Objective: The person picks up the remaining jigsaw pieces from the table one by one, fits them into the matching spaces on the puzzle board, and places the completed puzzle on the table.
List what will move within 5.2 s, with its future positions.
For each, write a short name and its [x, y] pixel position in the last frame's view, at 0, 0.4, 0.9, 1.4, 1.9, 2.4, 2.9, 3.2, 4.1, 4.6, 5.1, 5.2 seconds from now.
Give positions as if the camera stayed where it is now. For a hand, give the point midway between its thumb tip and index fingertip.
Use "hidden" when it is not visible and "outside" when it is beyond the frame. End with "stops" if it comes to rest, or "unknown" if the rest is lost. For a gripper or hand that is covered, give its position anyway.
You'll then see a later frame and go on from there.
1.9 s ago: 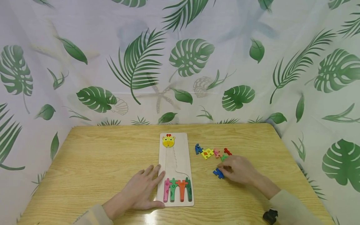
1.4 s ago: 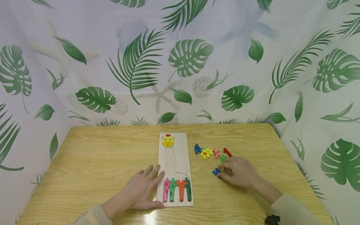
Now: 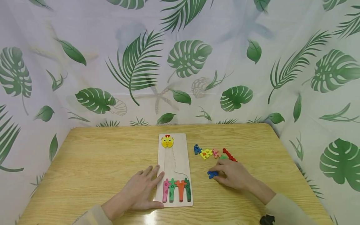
bright blue jigsaw piece: [213, 174] [212, 174] [213, 174] [212, 174] [209, 175] [207, 175] [206, 175] [206, 174] [201, 170] [194, 168] [188, 166] [187, 165]
right hand: [215, 170] [216, 169] [218, 170] [216, 171] [212, 171] [209, 171] [208, 170] [208, 170] [202, 166] [196, 164] [191, 162] [190, 161]

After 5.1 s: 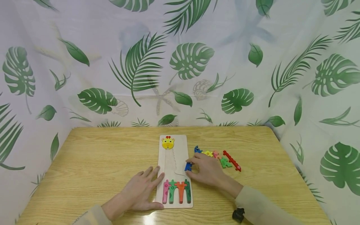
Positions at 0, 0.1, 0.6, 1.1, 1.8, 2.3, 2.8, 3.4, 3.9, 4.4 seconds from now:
bright blue jigsaw piece: [188, 167] [187, 166] [184, 164] [180, 160] [174, 157] [172, 154] [171, 152] stops
right hand: [191, 163] [191, 163] [188, 160] [184, 156] [178, 154] [177, 151] [175, 149] stops

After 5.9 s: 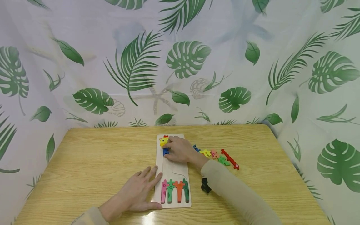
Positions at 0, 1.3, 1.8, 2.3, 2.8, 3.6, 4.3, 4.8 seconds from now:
right hand: [170, 149] [171, 149] [171, 148] [174, 150] [178, 152] [190, 152] [200, 151] [207, 152]

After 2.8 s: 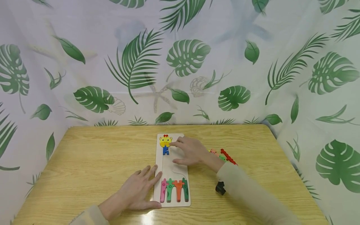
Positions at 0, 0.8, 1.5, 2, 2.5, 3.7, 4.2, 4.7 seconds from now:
right hand: [177, 150] [189, 149] [199, 149] [206, 150] [211, 150] [214, 149] stops

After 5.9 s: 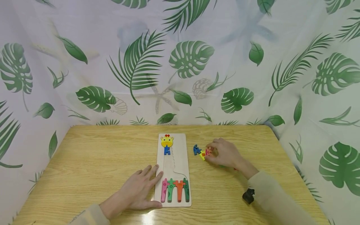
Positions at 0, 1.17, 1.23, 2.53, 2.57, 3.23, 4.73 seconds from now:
small pink jigsaw piece: [209, 151] [201, 153] [200, 153] [189, 155] [188, 155] [182, 156] [172, 157]
right hand: [209, 149] [203, 150] [202, 151] [191, 153] [190, 153] [185, 153] [176, 154]

